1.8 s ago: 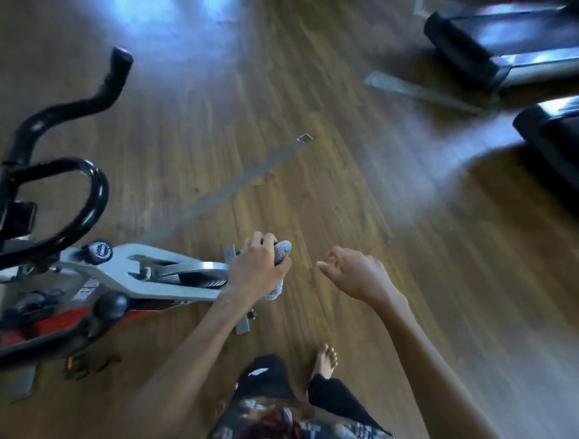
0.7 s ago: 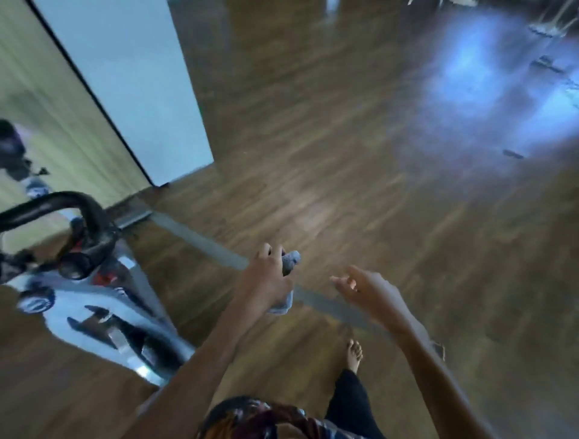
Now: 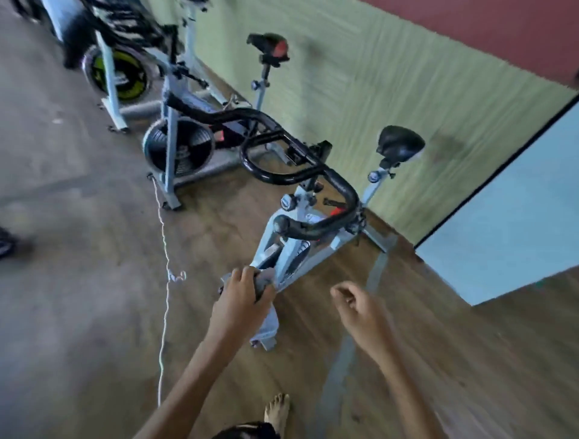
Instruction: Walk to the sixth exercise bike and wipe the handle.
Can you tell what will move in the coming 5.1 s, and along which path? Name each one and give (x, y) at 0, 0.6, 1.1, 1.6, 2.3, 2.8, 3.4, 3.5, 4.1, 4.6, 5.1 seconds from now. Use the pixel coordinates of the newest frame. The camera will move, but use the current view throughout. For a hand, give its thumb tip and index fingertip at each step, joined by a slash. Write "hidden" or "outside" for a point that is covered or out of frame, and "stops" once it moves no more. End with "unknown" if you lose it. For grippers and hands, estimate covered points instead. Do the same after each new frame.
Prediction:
gray cleaning cloth: (264, 303) (301, 208) (305, 216) (303, 222) (296, 219) (267, 246) (267, 241) (310, 218) (312, 221) (317, 227) (308, 241)
left hand: (269, 280)/(261, 277) (309, 206)/(287, 202) (310, 205)/(296, 205) (305, 221)/(295, 214) (297, 217)/(295, 213) (317, 220)/(297, 223) (320, 226)/(298, 224) (314, 223)/(293, 220) (314, 222)/(298, 218) (318, 228)/(309, 217) (322, 241)/(292, 234)
right hand: (330, 290)/(330, 295) (336, 210)/(330, 224) (331, 217)/(328, 223) (331, 217)/(328, 223) (336, 219)/(328, 221) (346, 214)/(326, 217) (343, 217)/(329, 222) (344, 217)/(329, 222) (347, 218)/(331, 217) (341, 222)/(327, 213) (347, 239)/(328, 218)

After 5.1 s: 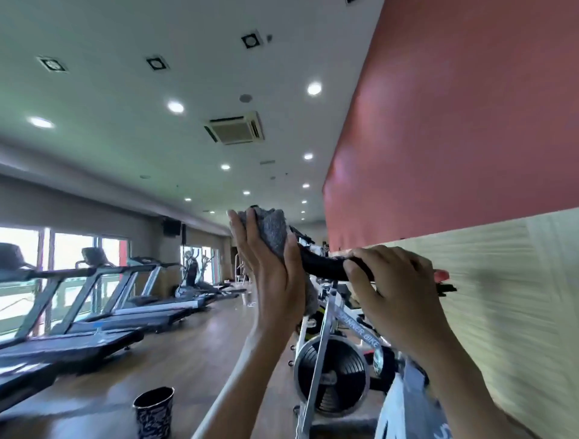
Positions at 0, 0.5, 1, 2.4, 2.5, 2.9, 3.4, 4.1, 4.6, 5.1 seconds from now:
gray cleaning cloth: (274, 235) (285, 242) (266, 230) (319, 286) (312, 281) (341, 269) (349, 279) (376, 265) (406, 275) (410, 277)
left hand: (288, 231)/(245, 205) (299, 230)/(250, 212) (271, 220)/(230, 204) (279, 245)/(285, 221) (277, 246)/(283, 222) (289, 252)/(287, 231) (285, 256)/(284, 228) (329, 264)/(321, 244) (350, 260)/(341, 244) (355, 263)/(344, 242)
right hand: (349, 262)/(343, 261) (362, 257)/(344, 263) (365, 257)/(343, 260) (330, 277)/(324, 251) (308, 276)/(326, 251) (336, 267)/(349, 238) (352, 264)/(362, 247) (372, 271)/(384, 242) (427, 270)/(422, 247) (438, 275)/(428, 252)

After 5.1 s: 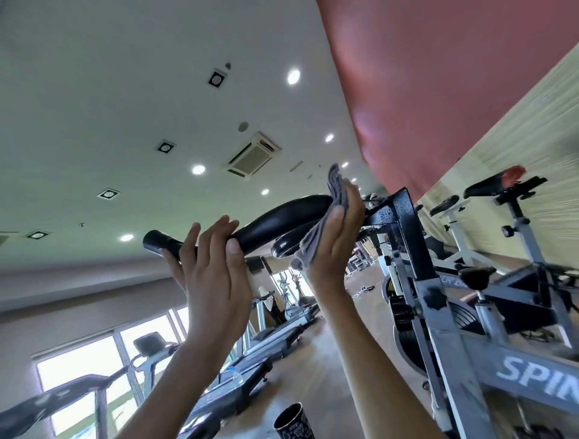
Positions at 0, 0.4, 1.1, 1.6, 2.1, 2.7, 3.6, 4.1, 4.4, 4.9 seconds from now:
gray cleaning cloth: (326, 217) (306, 212) (261, 254) (250, 241) (282, 221) (316, 213) (292, 202) (278, 213) (279, 230) (325, 222)
left hand: (225, 240)/(235, 222) (227, 241)/(238, 221) (191, 243)/(208, 259) (176, 245)/(190, 255) (179, 253)/(191, 254) (220, 246)/(226, 259) (171, 258)/(188, 247) (173, 246)/(191, 248) (193, 251)/(202, 261) (206, 252)/(218, 267)
right hand: (344, 200)/(340, 180) (310, 203)/(314, 181) (252, 216)/(268, 210) (237, 224)/(275, 231) (267, 206)/(297, 223) (304, 211)/(330, 197) (274, 211)/(297, 217) (269, 203)/(291, 216) (276, 197)/(305, 214) (322, 206)/(345, 192)

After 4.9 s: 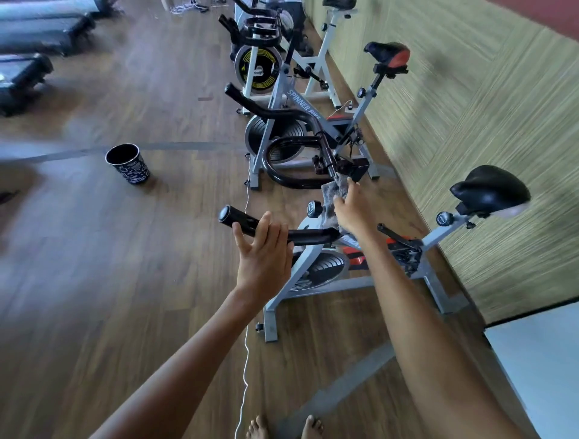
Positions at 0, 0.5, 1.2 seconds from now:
gray cleaning cloth: (332, 199) (332, 196) (305, 315)
left hand: (284, 242)/(277, 236) (284, 244)/(276, 238) (218, 318)/(216, 316)
right hand: (339, 195)/(350, 176) (335, 206)/(338, 174) (288, 300)/(290, 283)

